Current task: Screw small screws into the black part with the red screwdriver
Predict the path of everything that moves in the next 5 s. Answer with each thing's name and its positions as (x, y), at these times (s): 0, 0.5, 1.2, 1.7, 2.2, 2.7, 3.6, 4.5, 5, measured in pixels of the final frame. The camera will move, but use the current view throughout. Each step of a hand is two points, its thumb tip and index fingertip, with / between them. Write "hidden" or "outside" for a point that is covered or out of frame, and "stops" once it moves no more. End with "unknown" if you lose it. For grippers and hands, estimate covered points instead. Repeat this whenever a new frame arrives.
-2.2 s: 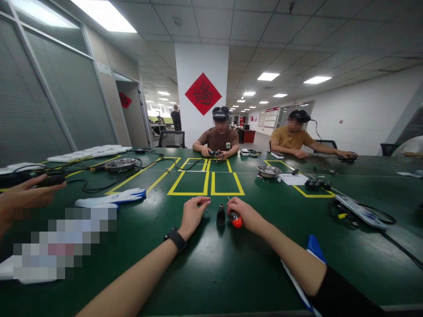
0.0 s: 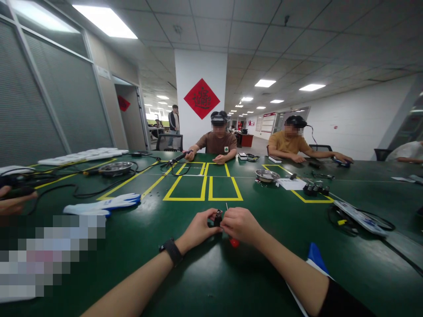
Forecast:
red and black screwdriver: (233, 239) (233, 239) (232, 233) (234, 204) (252, 202) (247, 206) (245, 204) (244, 196) (246, 200)
right hand: (223, 227)/(225, 229) (223, 226)/(224, 228) (233, 225)/(225, 226) (237, 206)/(234, 202) (244, 206)/(241, 205) (236, 213)/(234, 209) (231, 210)/(236, 206) (240, 200)/(238, 192) (234, 206)/(238, 201)

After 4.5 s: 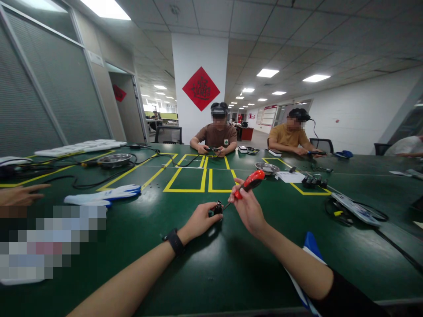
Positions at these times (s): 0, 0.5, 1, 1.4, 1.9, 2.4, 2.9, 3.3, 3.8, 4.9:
right hand: (240, 190)/(237, 182) (234, 196)/(237, 192) (233, 195)/(236, 192) (229, 202)/(229, 194) (234, 195)/(234, 185) (234, 195)/(234, 181) (236, 197)/(237, 187) (231, 200)/(234, 196) (235, 196)/(239, 192) (234, 196)/(238, 192)

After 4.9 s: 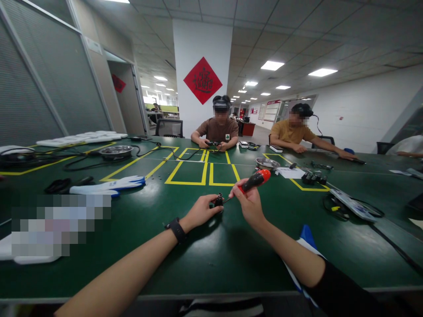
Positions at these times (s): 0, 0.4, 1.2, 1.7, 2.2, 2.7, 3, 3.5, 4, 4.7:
red and black screwdriver: (249, 184) (245, 180) (247, 179) (249, 177) (252, 177) (247, 181) (247, 182) (249, 181) (249, 181) (237, 179)
right hand: (236, 188)/(239, 184) (236, 189)/(238, 178) (237, 188)/(239, 180) (243, 184)/(242, 174) (246, 182)/(246, 173) (238, 187)/(239, 181) (237, 185)/(237, 181) (239, 185)/(238, 182) (237, 186)/(238, 184) (232, 192)/(230, 183)

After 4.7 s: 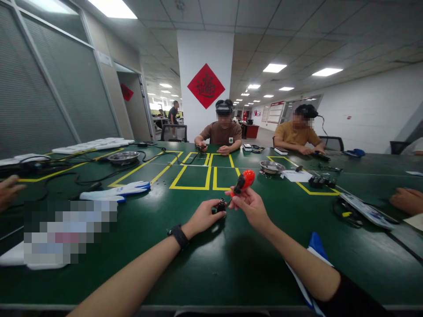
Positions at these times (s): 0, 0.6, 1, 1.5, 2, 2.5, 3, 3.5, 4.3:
red and black screwdriver: (240, 185) (248, 186) (251, 184) (252, 188) (254, 186) (249, 188) (250, 187) (254, 187) (247, 185)
right hand: (235, 198)/(233, 189) (240, 194)/(237, 182) (243, 192)/(241, 181) (244, 193)/(242, 185) (243, 191)/(243, 189) (239, 195)/(238, 192) (240, 195)/(239, 192) (243, 192)/(242, 187) (242, 193)/(238, 188)

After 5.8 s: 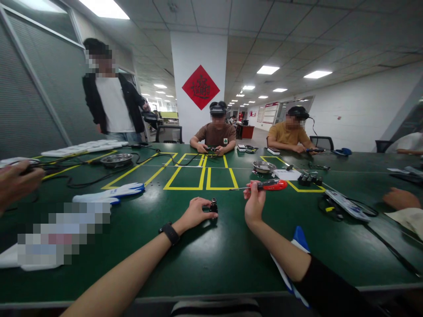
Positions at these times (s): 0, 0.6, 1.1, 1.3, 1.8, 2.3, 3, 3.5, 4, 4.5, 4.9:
red and black screwdriver: (262, 186) (255, 187) (248, 186) (247, 186) (248, 186) (248, 186) (247, 185) (246, 185) (248, 186) (244, 185) (242, 187)
small black part with metal tip: (210, 207) (174, 181) (152, 184) (151, 184) (154, 181) (156, 180) (158, 180) (160, 172) (161, 172) (168, 175) (167, 177)
left hand: (218, 216)/(216, 208) (179, 182)/(177, 187) (150, 182)/(153, 184) (149, 180)/(152, 184) (157, 176)/(156, 179) (159, 175)/(158, 178) (159, 176)/(158, 177) (158, 176)/(158, 180) (159, 178)/(159, 181) (171, 177)/(170, 177) (170, 179)/(173, 181)
right hand: (256, 185)/(252, 183) (249, 186)/(246, 185) (243, 186)/(241, 186) (242, 187)/(240, 186) (243, 186)/(240, 186) (243, 186)/(240, 186) (242, 185)/(239, 186) (240, 186)/(238, 187) (241, 186)/(239, 187) (239, 186)/(236, 187) (237, 188)/(234, 190)

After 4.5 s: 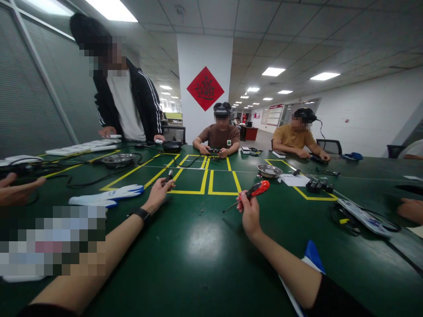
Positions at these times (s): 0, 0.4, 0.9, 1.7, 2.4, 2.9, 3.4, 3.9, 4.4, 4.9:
red and black screwdriver: (250, 193) (246, 195) (247, 195) (249, 195) (248, 192) (251, 193) (251, 193) (231, 212) (239, 235) (239, 235)
small black part with metal tip: (168, 179) (166, 181) (174, 184) (166, 183) (161, 185) (158, 186) (156, 186) (160, 183) (191, 197) (209, 216)
left hand: (171, 181)/(170, 181) (170, 183)/(172, 185) (176, 189)/(177, 189) (164, 183)/(168, 189) unknown
right hand: (244, 194)/(241, 195) (241, 196)/(238, 198) (242, 195)/(239, 197) (243, 195)/(240, 197) (243, 194)/(239, 197) (247, 194)/(242, 197) (246, 194)/(241, 197) (226, 210)/(231, 222) (204, 208)/(203, 195) (214, 222)/(215, 220)

